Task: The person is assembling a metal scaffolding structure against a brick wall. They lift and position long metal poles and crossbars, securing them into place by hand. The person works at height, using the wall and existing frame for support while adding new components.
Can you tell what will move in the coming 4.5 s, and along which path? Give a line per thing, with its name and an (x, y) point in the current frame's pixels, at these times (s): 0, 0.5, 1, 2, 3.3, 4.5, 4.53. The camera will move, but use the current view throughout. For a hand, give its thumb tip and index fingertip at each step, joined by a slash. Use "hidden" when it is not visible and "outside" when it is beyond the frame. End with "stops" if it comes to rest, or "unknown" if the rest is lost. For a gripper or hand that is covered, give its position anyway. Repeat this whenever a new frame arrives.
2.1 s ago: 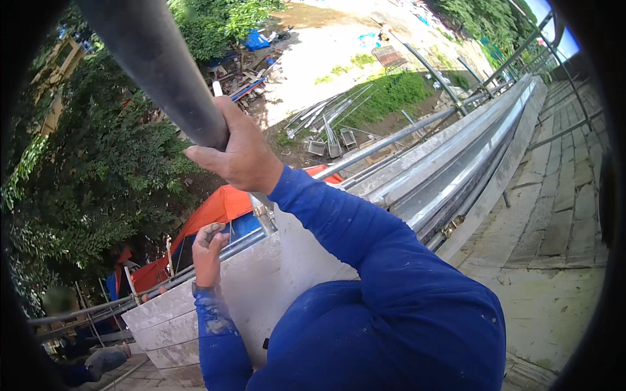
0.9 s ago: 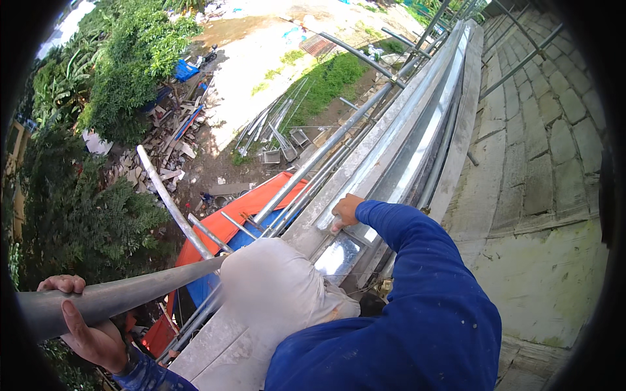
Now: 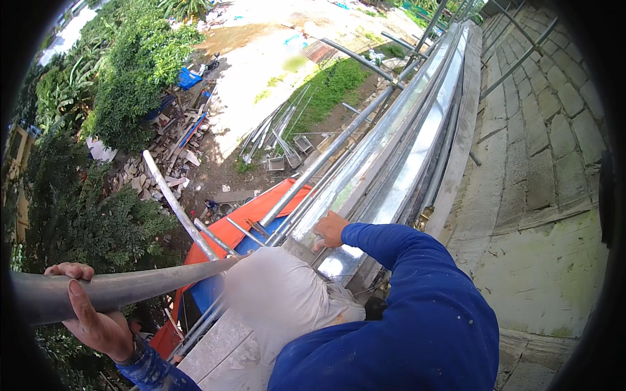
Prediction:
long shiny metal channel: (377, 147) (357, 180) (342, 192) (337, 239) (378, 231) (334, 309) (351, 293)
left hand: (71, 281)/(56, 261) (105, 265)/(76, 254) (139, 259)/(100, 240) (296, 329)/(286, 318) (308, 365)/(301, 361) outside (285, 390)/outside
right hand: (315, 251)/(319, 234) (334, 230)/(336, 220) (323, 242)/(337, 222) (304, 312)/(316, 295) (394, 260)/(398, 238) (357, 342)/(344, 324) (374, 324)/(358, 307)

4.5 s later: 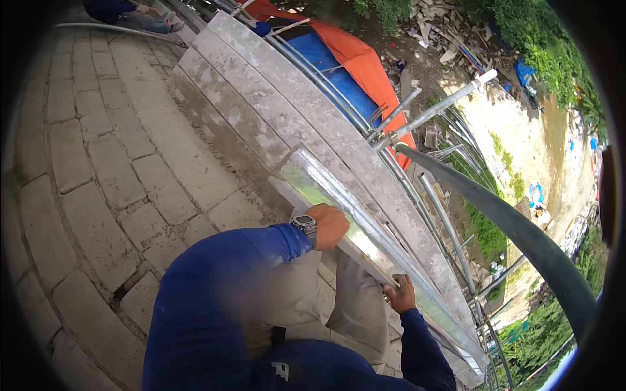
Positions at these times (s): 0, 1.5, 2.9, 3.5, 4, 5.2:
long shiny metal channel: (383, 256) (327, 199) (289, 184) (309, 190) (301, 184) (273, 168)
left hand: (334, 233)/(331, 230) (338, 238)/(336, 232) (240, 179)/(242, 161) (329, 233)/(329, 225) (327, 240)/(325, 232) (262, 182)/(256, 169)
right hand: (377, 281)/(387, 270) (344, 241)/(359, 248) (336, 240)/(351, 249) (340, 236)/(355, 247) (395, 291)/(405, 288) (352, 252)/(369, 261)

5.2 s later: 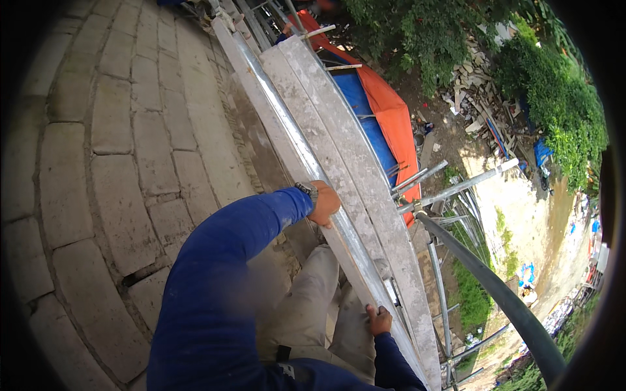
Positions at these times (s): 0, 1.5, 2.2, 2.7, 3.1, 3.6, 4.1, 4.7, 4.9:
long shiny metal channel: (333, 215) (339, 215) (338, 215) (332, 209) (332, 201) (330, 200) (328, 214) (322, 207) (323, 204)
left hand: (326, 226)/(323, 212) (360, 285)/(360, 275) (358, 282)/(358, 272) (363, 283)/(363, 271) (367, 281)/(365, 269) (337, 234)/(337, 219) (364, 292)/(360, 283) (370, 293)/(366, 286) (372, 293)/(368, 285)
right hand: (368, 306)/(377, 317) (371, 303)/(379, 311) (369, 304)/(377, 308) (387, 338)/(393, 339) (390, 336)/(398, 344) (370, 304)/(380, 311) (364, 299)/(373, 307) (389, 345)/(397, 347) (391, 345)/(398, 349)

